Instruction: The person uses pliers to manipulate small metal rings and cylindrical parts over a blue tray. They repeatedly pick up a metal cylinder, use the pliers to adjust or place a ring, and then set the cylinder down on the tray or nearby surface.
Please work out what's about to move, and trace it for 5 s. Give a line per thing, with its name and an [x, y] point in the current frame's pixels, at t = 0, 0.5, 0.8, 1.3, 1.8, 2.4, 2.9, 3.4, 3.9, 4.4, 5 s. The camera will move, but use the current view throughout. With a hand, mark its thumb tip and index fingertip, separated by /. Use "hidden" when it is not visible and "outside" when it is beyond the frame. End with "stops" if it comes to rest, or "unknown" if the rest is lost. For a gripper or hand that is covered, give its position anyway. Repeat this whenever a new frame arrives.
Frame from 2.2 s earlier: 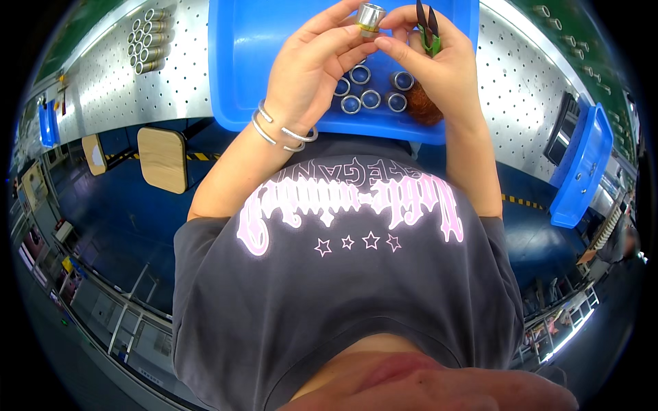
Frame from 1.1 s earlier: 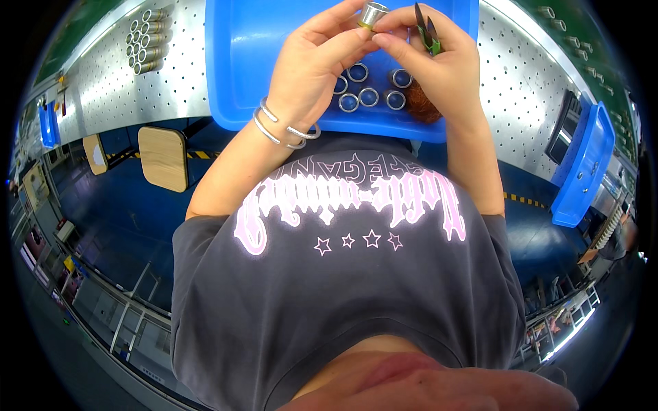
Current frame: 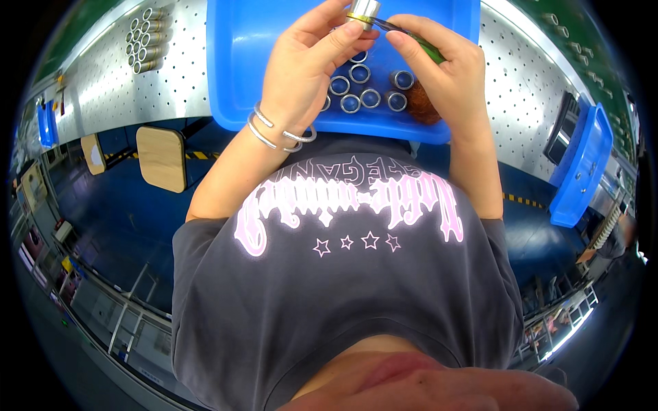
metal cylinder with yellow ring: [363, 12] [368, 16] [361, 16] [366, 16] [368, 17] [379, 31] [362, 14] [364, 18] [377, 36] stops
green-handled snips: [413, 39] [418, 42] [415, 37] [427, 35] [438, 32] [455, 33] [417, 43] [416, 44] [425, 38] stops
left hand: [357, 22]/outside [359, 26]/outside [342, 22]/outside [357, 22]/outside [364, 26]/outside [378, 46]/[385, 14] [363, 26]/outside [369, 33]/outside [377, 57]/[382, 12] [351, 27]/[380, 16] [359, 33]/[385, 16]
right hand: [393, 37]/[395, 21] [395, 38]/[394, 24] [381, 40]/[390, 25] [398, 33]/[402, 20] [406, 27]/[406, 14] [425, 24]/[433, 7] [396, 42]/[399, 30] [398, 39]/[397, 27] [394, 40]/[392, 25] stops

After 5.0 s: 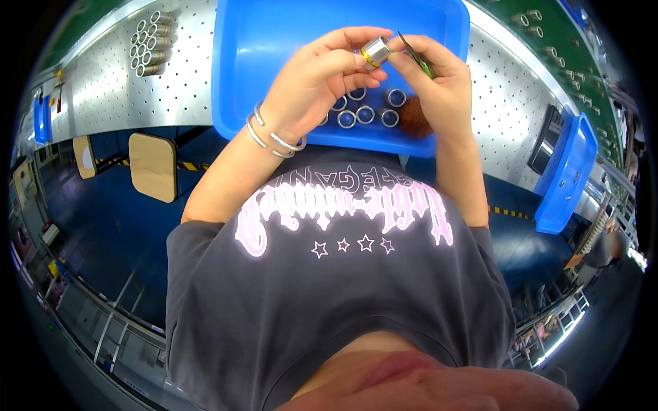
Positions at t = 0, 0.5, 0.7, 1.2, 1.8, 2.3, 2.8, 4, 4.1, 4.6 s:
metal cylinder with yellow ring: [375, 52] [375, 39] [366, 32] [365, 28] [335, 36] [338, 53] [302, 48] [338, 24] [238, 49] [237, 27]
green-handled snips: [416, 58] [418, 35] [452, 35] hidden [532, 136] [383, 48] [331, 35] [400, 18] [278, 16] outside
left hand: [359, 51]/[382, 36] [366, 46]/[375, 26] [354, 39]/[363, 19] [351, 36]/[365, 17] [328, 46]/[340, 21] [325, 59]/[335, 28] [154, 71]/[153, 58] [223, 15]/outside [92, 63]/[90, 54] [51, 89]/[46, 99]
right hand: [392, 58]/[386, 45] [401, 36]/[394, 18] [419, 27]/[408, 12] unknown

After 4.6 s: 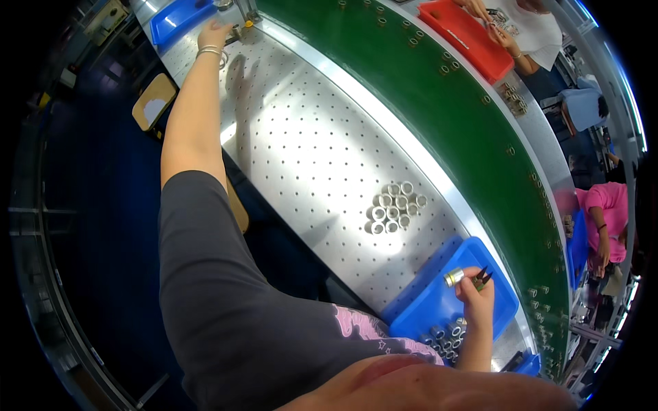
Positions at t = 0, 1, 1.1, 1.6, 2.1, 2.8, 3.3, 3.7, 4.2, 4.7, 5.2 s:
metal cylinder with yellow ring: [454, 276] [428, 251] [420, 249] [414, 242] [370, 237] [367, 251] [377, 260] [378, 261] [381, 256] [427, 294] [436, 303]
green-handled snips: [481, 278] [460, 255] [453, 253] [452, 241] [414, 210] hidden hidden hidden hidden [435, 316] [441, 323]
white plastic bottle with metal cap: [228, 12] [308, 64] [330, 91] [357, 127] stops
left hand: [231, 25]/[214, 21] [311, 72]/[302, 50] [332, 100]/[325, 74] [365, 200]/[365, 169] [366, 249]/[371, 223] [364, 262]/[368, 237] [373, 270]/[377, 246] [375, 271]/[380, 246] [379, 268]/[383, 238] [425, 308]/[431, 277] [432, 317]/[440, 286]
right hand: [463, 278]/[460, 276] [439, 256]/[436, 253] [431, 252]/[426, 248] [429, 244]/[421, 237] [396, 218]/[395, 203] [386, 99]/[388, 103] [384, 91]/[385, 95] [384, 91]/[383, 92] [421, 185]/[419, 177] [443, 326]/[446, 320] [446, 333]/[453, 326]

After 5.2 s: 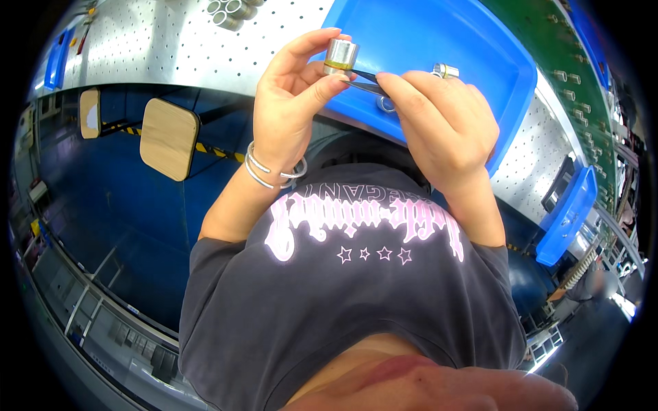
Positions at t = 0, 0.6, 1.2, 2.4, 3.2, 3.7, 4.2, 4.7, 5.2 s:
metal cylinder with yellow ring: [340, 58] [372, 66] [421, 94] [435, 90] [429, 85] stops
green-handled snips: [368, 83] [396, 95] [452, 91] [464, 100] [453, 92] [457, 88] [456, 93] stops
left hand: [347, 81]/[332, 31] [376, 90]/[365, 40] [420, 108]/[420, 71] [423, 92]/[421, 73] [418, 91]/[408, 77] [419, 93]/[409, 82] [413, 86]/[409, 79] [416, 91]/[407, 82] [421, 96]/[408, 83]
right hand: [400, 105]/[393, 80] [422, 118]/[421, 96] [435, 95]/[430, 86] [442, 98]/[446, 100] [425, 100]/[433, 88] [442, 92]/[436, 92] [439, 93]/[436, 93] [435, 95]/[435, 95] [426, 101]/[433, 91]

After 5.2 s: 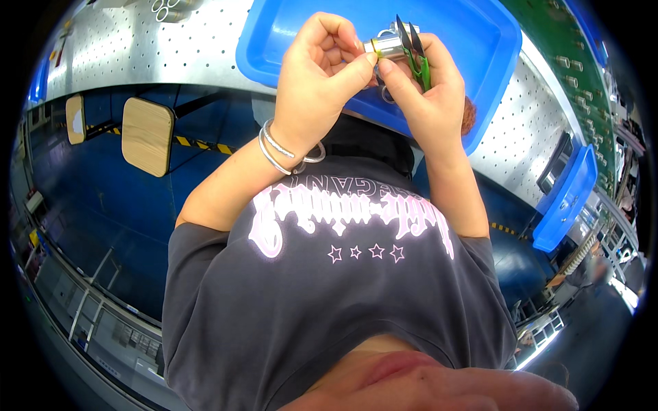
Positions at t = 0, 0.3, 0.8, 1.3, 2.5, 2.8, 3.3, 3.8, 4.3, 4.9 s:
metal cylinder with yellow ring: [386, 47] [386, 50] [383, 51] [380, 53] [570, 276] [565, 141] [520, 95] [515, 78] hidden hidden
green-handled snips: [414, 53] [415, 55] [416, 48] [413, 55] [529, 108] [543, 124] [539, 129] [531, 106] [567, 49] [587, 109]
left hand: [374, 58]/[355, 44] [375, 63]/[356, 45] [361, 48]/[353, 44] [367, 59]/[352, 46] [550, 293]/[570, 284] [551, 147]/[548, 131] [515, 92]/[503, 79] [505, 71]/[498, 55] [521, 134]/[531, 129] [519, 144]/[541, 139]
right hand: [383, 64]/[392, 53] [388, 59]/[391, 52] [394, 50]/[393, 54] [389, 60]/[392, 58] [525, 99]/[513, 91] [533, 108]/[527, 101] [522, 109]/[523, 100] [525, 89]/[525, 85] [568, 55]/[565, 51] [595, 168]/[601, 163]

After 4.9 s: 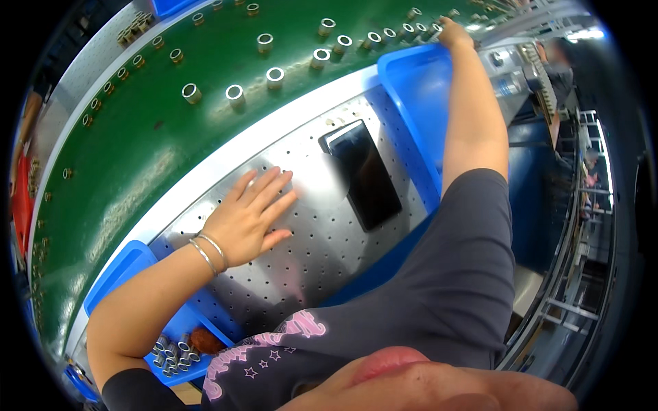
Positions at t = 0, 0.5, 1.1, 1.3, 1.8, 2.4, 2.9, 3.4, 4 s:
green-handled snips: [337, 26] [403, 23] [323, 45] [302, 55] [268, 84] [255, 186] [215, 221] [179, 319] [154, 327]
bunch of metal cylinders: [403, 33] [390, 32] [299, 65] [274, 79] [235, 115] [229, 208] stops
metal cylinder with yellow ring: hidden hidden hidden hidden hidden [216, 222] [174, 236] [183, 340] [153, 340]
left hand: [282, 233]/[296, 190] [277, 232]/[291, 194] [268, 113]/[248, 69] [288, 105]/[262, 60] [252, 134]/[230, 85] [234, 220]/[213, 159] [166, 245]/[156, 218] [182, 339]/[173, 324] [148, 344]/[148, 312]
right hand: [441, 32]/[439, 18] [415, 43]/[392, 21] [322, 78]/[296, 46] [295, 95]/[279, 53] [262, 128]/[246, 86] [246, 216]/[230, 167] [230, 220]/[210, 206] [185, 333]/[157, 310] [150, 337]/[149, 328]

